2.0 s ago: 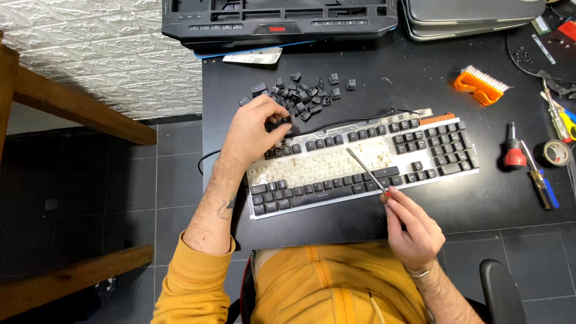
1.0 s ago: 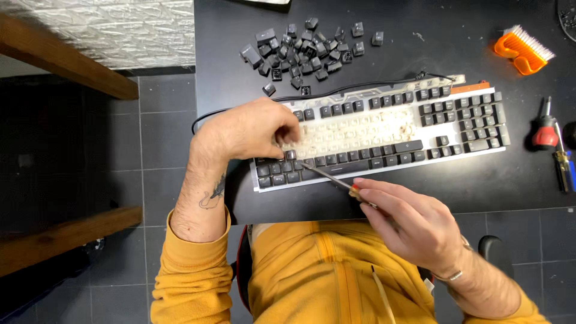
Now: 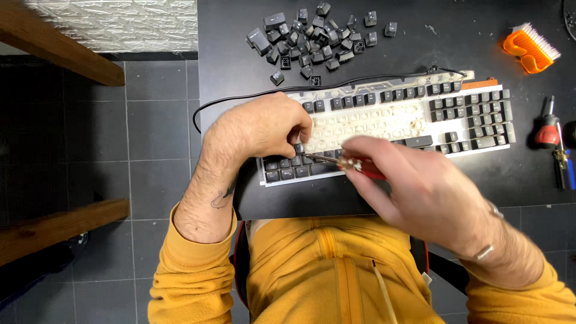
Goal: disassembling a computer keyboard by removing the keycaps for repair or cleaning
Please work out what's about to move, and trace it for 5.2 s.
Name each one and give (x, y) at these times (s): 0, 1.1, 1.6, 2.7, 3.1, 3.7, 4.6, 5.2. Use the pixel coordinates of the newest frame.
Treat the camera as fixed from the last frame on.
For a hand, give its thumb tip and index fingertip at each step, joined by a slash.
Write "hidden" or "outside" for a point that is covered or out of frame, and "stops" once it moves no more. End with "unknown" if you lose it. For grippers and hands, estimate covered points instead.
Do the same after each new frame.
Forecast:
red-handled flat screwdriver: (347, 163) (331, 194) (335, 202) (341, 197) (345, 197) (405, 162) (412, 166) (387, 188)
small black keycap: (299, 148) (299, 148) (300, 148) (303, 149) (307, 136) (301, 66) hidden hidden
left hand: (287, 152)/(300, 145) (290, 147)/(299, 146) (291, 150)/(298, 145) (290, 149)/(301, 148) (296, 141)/(312, 132) (298, 75)/(306, 63) (278, 143)/(289, 102) (300, 165)/(285, 140)
right hand: (349, 175)/(349, 152) (346, 222)/(338, 205) (346, 220)/(337, 212) (354, 218)/(342, 206) (354, 216)/(346, 205) (414, 178)/(407, 176) (413, 174)/(423, 172) (397, 194)/(426, 188)

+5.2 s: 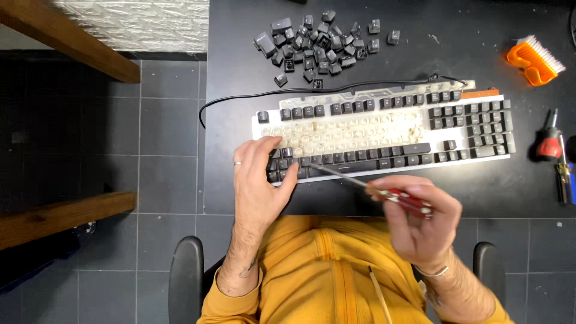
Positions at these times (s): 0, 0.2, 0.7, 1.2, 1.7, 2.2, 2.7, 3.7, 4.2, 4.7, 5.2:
red-handled flat screwdriver: (373, 189) (341, 180) (311, 158) (305, 183) (301, 190) (302, 172) (311, 161) (316, 167) (319, 194) (318, 204) (318, 207)
left hand: (295, 164)/(281, 139) (283, 163)/(281, 142) (281, 162)/(284, 147) (282, 160)/(285, 145) (280, 157)/(284, 144) (278, 156)/(283, 143) (276, 159)/(283, 143) (288, 162)/(285, 144) (279, 157)/(284, 144) stops
right hand: (383, 196)/(410, 190) (346, 188)/(357, 177) (312, 166)/(312, 154) (323, 208)/(315, 202) (314, 220)/(308, 216) (314, 196)/(309, 178) (310, 167)/(302, 152) (318, 173)/(308, 162) (334, 220)/(336, 224) (328, 233)/(330, 238) (325, 231)/(327, 233)

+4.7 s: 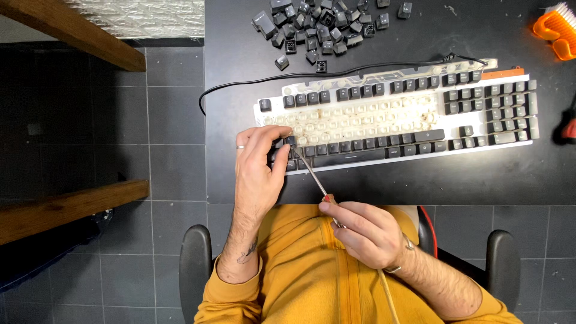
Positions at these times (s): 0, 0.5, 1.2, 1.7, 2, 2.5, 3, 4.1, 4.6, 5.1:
red-handled flat screwdriver: (327, 195) (327, 197) (322, 173) (300, 161) (316, 186) (324, 192) (329, 189) (390, 167) (411, 154) (412, 153)
small black keycap: (290, 140) (290, 140) (290, 140) (290, 140) (290, 140) (290, 140) (291, 139) (271, 136) (284, 143) (300, 108)
left hand: (284, 146)/(290, 132) (283, 144)/(287, 132) (284, 154)/(289, 128) (282, 150)/(289, 129) (285, 144)/(289, 128) (288, 143)/(291, 129) (288, 141)/(290, 126) (269, 143)/(272, 129) (283, 150)/(283, 134) (302, 113)/(301, 98)
right hand: (338, 225)/(340, 230) (334, 222)/(337, 225) (340, 196)/(334, 178) (326, 186)/(302, 185) (336, 222)/(323, 211) (328, 211)/(325, 205) (336, 208)/(329, 205) (394, 183)/(398, 179) (417, 171)/(422, 162) (417, 171)/(418, 164)

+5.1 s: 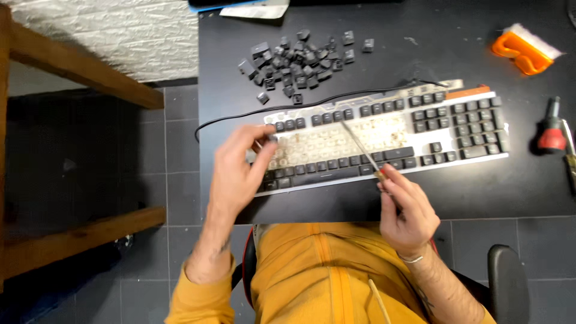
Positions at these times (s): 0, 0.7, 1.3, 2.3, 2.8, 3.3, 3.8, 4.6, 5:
red-handled flat screwdriver: (378, 172) (382, 175) (351, 195) (253, 182) (272, 203) (294, 208) (392, 167) (405, 165) (404, 165)
small black keycap: (271, 139) (339, 79) stops
wide black keycap: hidden (257, 165) (257, 165) (257, 165) (257, 165) (253, 162) (230, 161) (337, 64) (346, 68)
left hand: (275, 142)/(273, 129) (289, 93)/(296, 89) (256, 174)/(256, 160) (252, 172)/(256, 158) (252, 169)/(259, 158) (248, 168)/(253, 155) (227, 167)/(229, 155) (337, 69)/(335, 58) (340, 71)/(335, 63)
right hand: (384, 189)/(384, 181) (381, 186)/(384, 184) (365, 209)/(383, 201) (264, 201)/(260, 185) (286, 237)/(284, 228) (300, 222)/(300, 212) (399, 177)/(396, 177) (407, 177)/(410, 174) (407, 178)/(406, 175)

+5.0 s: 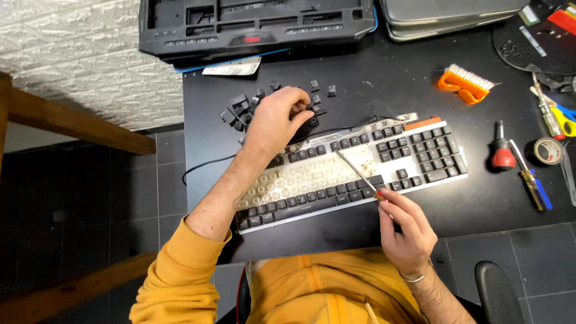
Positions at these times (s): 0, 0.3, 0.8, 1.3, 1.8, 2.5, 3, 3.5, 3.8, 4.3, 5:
red-handled flat screwdriver: (378, 193) (377, 192) (403, 194) (415, 191) (427, 200) (403, 192) (403, 208) (410, 221) (418, 219) (418, 193) (420, 189)
long black shift keycap: (369, 182) (369, 182) (369, 182) (369, 182) (369, 182) (369, 182) (369, 182) (370, 175) (365, 164) (351, 158) (259, 112)
left hand: (312, 114)/(307, 108) (269, 136)/(269, 142) (328, 194)/(326, 181) (354, 213)/(346, 178) (369, 193)/(364, 173) (369, 190)/(366, 174) (370, 187)/(365, 173) (368, 183)/(362, 174) (360, 172)/(360, 167) (345, 155)/(355, 160) (255, 114)/(256, 112)
right hand: (382, 205)/(381, 203) (380, 199)/(380, 200) (405, 198)/(403, 203) (415, 199)/(430, 200) (439, 213)/(437, 193) (413, 205)/(409, 194) (415, 236)/(414, 229) (412, 234)/(414, 234) (421, 229)/(425, 233) (423, 205)/(427, 209) (429, 201)/(433, 205)

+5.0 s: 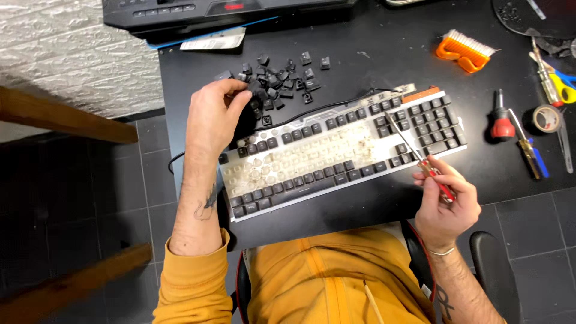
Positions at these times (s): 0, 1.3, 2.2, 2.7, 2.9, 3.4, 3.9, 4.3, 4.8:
red-handled flat screwdriver: (424, 164) (434, 184) (387, 170) (378, 170) (380, 178) (393, 201) (416, 219) hidden hidden
small black keycap: (349, 165) (349, 165) (349, 165) (349, 165) (349, 165) (350, 164) (345, 152) (333, 138) (329, 137)
left hand: (247, 92)/(247, 89) (347, 168)/(346, 155) (354, 177)/(344, 160) (354, 177)/(345, 161) (354, 174)/(346, 159) (351, 173)/(346, 159) (346, 164)/(345, 152) (331, 146)/(331, 137) (325, 143)/(326, 135)
right hand: (433, 176)/(437, 180) (450, 197)/(489, 183) (399, 177)/(388, 158) (390, 173)/(382, 166) (399, 191)/(400, 190) (416, 221)/(414, 228) (420, 239)/(431, 229) (489, 143)/(460, 144) (454, 152)/(428, 135)

